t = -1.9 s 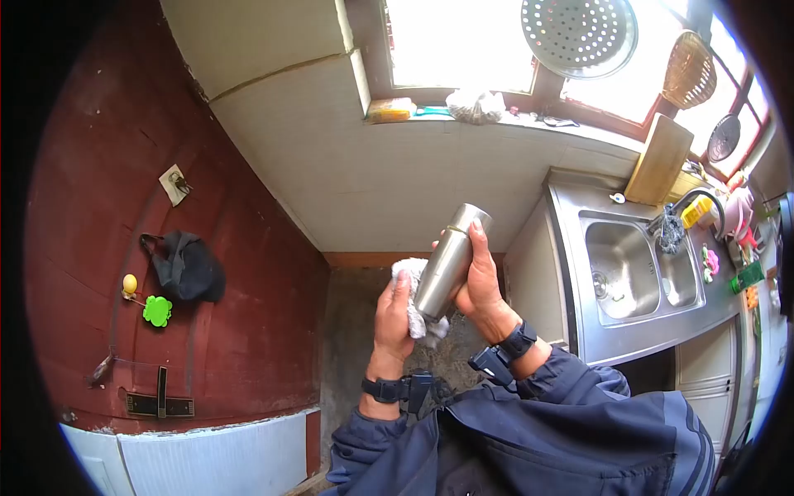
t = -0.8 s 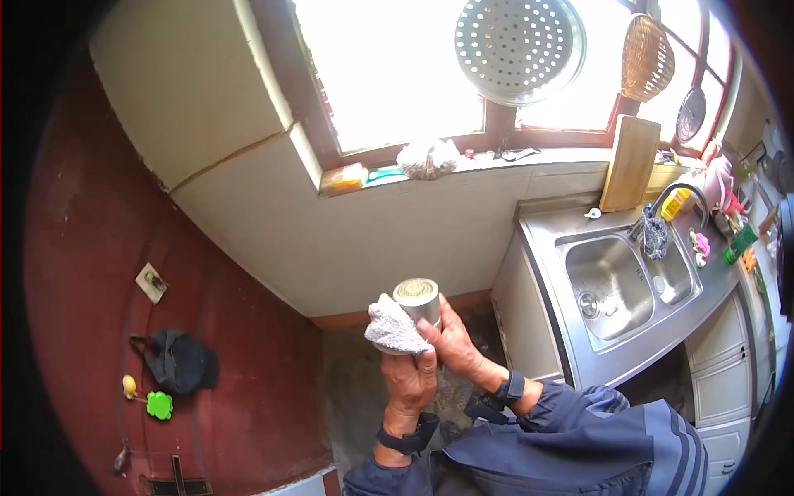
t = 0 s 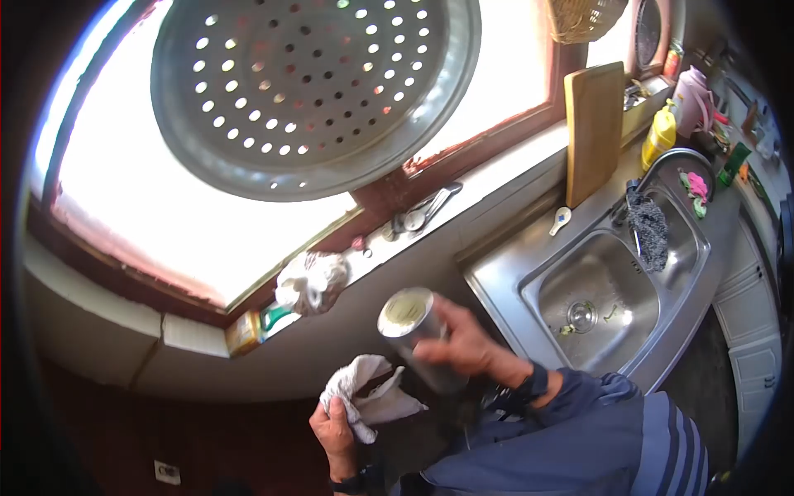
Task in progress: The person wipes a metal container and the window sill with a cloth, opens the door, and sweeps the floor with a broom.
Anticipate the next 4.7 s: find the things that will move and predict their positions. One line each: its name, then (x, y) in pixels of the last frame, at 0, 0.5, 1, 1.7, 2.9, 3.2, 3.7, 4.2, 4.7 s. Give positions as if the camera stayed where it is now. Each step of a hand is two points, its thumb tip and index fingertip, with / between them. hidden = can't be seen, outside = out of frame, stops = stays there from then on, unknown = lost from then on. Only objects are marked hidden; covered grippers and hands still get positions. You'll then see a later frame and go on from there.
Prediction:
stainless steel flask: (421, 337) (484, 146) (476, 149) stops
white-grey cloth: (367, 392) (358, 405) (354, 412) (361, 414) (463, 460) (515, 495) (549, 467) (520, 463) (552, 486)
left hand: (335, 397)/(341, 384) (338, 402)/(346, 396) (336, 407)/(345, 402) (347, 405)/(356, 401) (460, 468)/(461, 460) (519, 493)/(517, 486) (549, 470)/(544, 457) (533, 466)/(528, 453) (558, 487)/(557, 475)
right hand: (412, 351)/(402, 301) (465, 142)/(491, 112) (460, 175)/(490, 138) (491, 194)/(528, 160) outside/(513, 491) outside outside outside outside

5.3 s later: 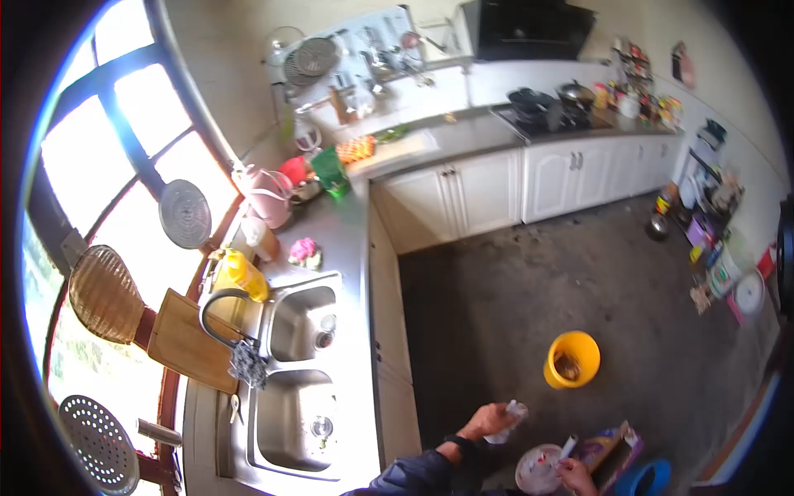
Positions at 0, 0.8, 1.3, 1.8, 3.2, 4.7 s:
white-grey cloth: (507, 420) (500, 301) hidden hidden (390, 169) (336, 214)
left hand: (516, 417)/(508, 411) (489, 291)/(493, 290) unknown
right hand: (557, 468)/(555, 463) (510, 304)/(506, 298) unknown

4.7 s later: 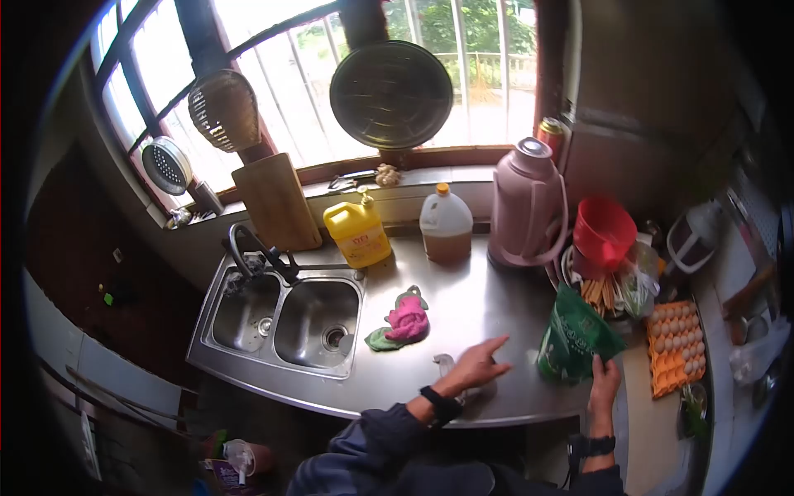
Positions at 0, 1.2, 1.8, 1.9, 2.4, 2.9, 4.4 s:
green tea pouch: (574, 337) (491, 128) stops
small dark-handled knife: (344, 187) (344, 187) (344, 187) (344, 187) (344, 187) (352, 182) (361, 182)
metal peeler: (354, 177) (354, 177) (354, 177) (354, 177) (354, 177) (362, 174) (320, 179)
left hand: (508, 366)/(505, 334) (473, 139)/(472, 143) (463, 195)/(462, 184) (450, 260)/(452, 249) (363, 274)/(361, 267) (346, 181)/(347, 171) (344, 187)/(343, 182)
right hand: (594, 358)/(595, 353) (526, 347)/(519, 342) (505, 352)/(503, 347) (495, 358)/(493, 352) (459, 393)/(457, 366) (455, 382)/(461, 365) (453, 372)/(461, 357)

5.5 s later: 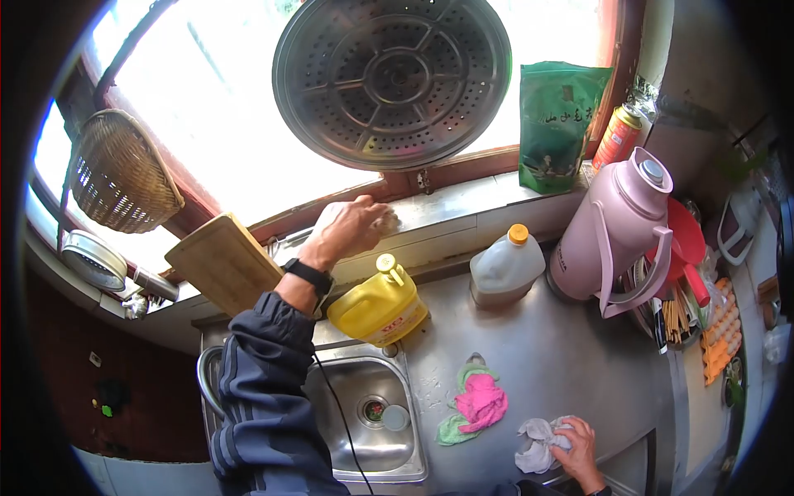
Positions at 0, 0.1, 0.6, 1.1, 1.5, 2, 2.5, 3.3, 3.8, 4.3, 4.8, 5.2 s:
white-grey cloth: (541, 444) (542, 444) (539, 445) (538, 444) (538, 443) (536, 442) (539, 446) (549, 447) (569, 425) (592, 387) (616, 419) (520, 258)
small dark-handled knife: hidden hidden (324, 340) (357, 399) (371, 414) (371, 415) (346, 420) (461, 200) (494, 186) (485, 200) stops
piece of ginger root: (385, 222) (365, 228) (342, 231) stops
left hand: (371, 233)/(386, 209) (356, 239)/(368, 214) (330, 251)/(334, 217) (341, 378)/(339, 375) (370, 433)/(360, 422) (358, 428)/(357, 430) (342, 430)/(337, 429) (448, 212)/(432, 200) (479, 191)/(467, 175) (598, 424)/(585, 350) (611, 445)/(607, 398) (539, 302)/(529, 216)
right hand: (551, 450)/(557, 436) (552, 449)/(558, 436) (551, 452)/(559, 436) (552, 447)/(559, 432) (552, 445)/(557, 431) (551, 444)/(557, 431) (551, 448)/(559, 436) (562, 454)/(565, 437) (579, 426)/(582, 413) (603, 383)/(598, 361) (622, 411)/(611, 395) (582, 439)/(576, 395)

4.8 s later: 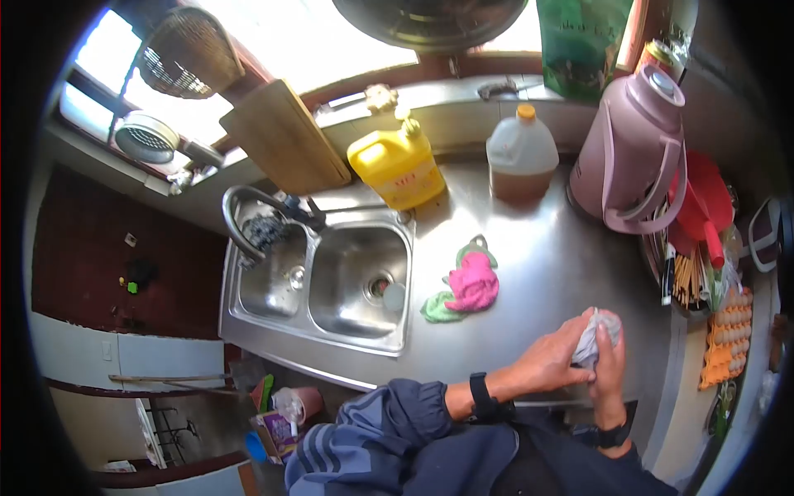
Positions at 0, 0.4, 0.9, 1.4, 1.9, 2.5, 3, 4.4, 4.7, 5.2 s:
white-grey cloth: (597, 339) (483, 71) (451, 75) (416, 89) (452, 89) (459, 89) (472, 87) (415, 97) (416, 103) (421, 101)
left hand: (585, 367)/(592, 306) (494, 108)/(484, 40) (429, 71)/(450, 57) (395, 87)/(403, 82) (434, 91)/(430, 84) (441, 82)/(441, 83) (465, 89)/(457, 84) (409, 99)/(421, 92) (408, 106)/(418, 97) (414, 100)/(418, 92)
right hand: (605, 329)/(599, 311) (551, 324)/(557, 277) (507, 232)/(511, 213) (459, 281)/(459, 262) (466, 286)/(467, 265) (468, 283)/(468, 265) stops

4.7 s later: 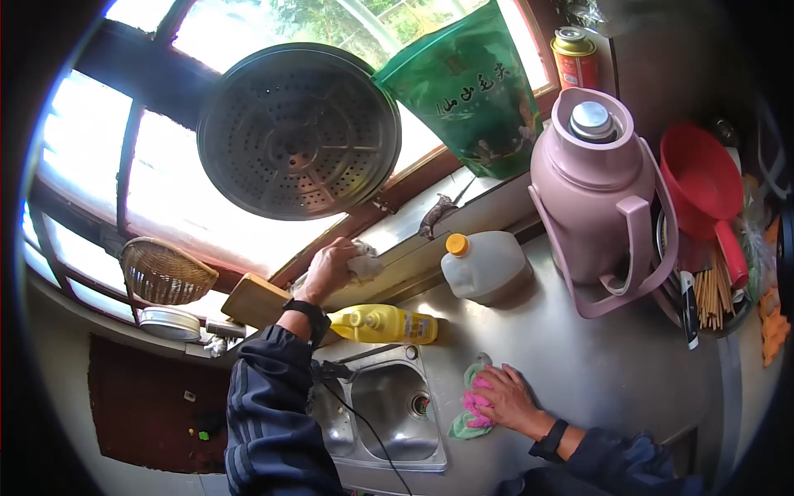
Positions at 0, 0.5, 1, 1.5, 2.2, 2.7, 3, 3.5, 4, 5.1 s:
white-grey cloth: (362, 263) (368, 255) (429, 217) (415, 214) (353, 251) (392, 251) (339, 327) outside outside outside
pink and green rag bundle: (475, 403) (475, 402) (476, 404) (478, 404) (476, 406) (473, 410) (475, 437) (463, 437) (498, 465) outside
left hand: (357, 269)/(362, 256) (360, 259)/(361, 248) (419, 210)/(419, 206) (411, 217)/(411, 212) (366, 252)/(368, 240) (381, 251)/(391, 240) (341, 341)/(334, 296) outside/(451, 484) outside outside
right hand: (479, 406)/(475, 391) (480, 407)/(476, 391) (479, 407)/(476, 391) (479, 407)/(476, 392) (479, 406)/(477, 391) (484, 405)/(482, 394) (500, 425)/(500, 413) (482, 443)/(475, 429) (521, 459)/(515, 448) outside

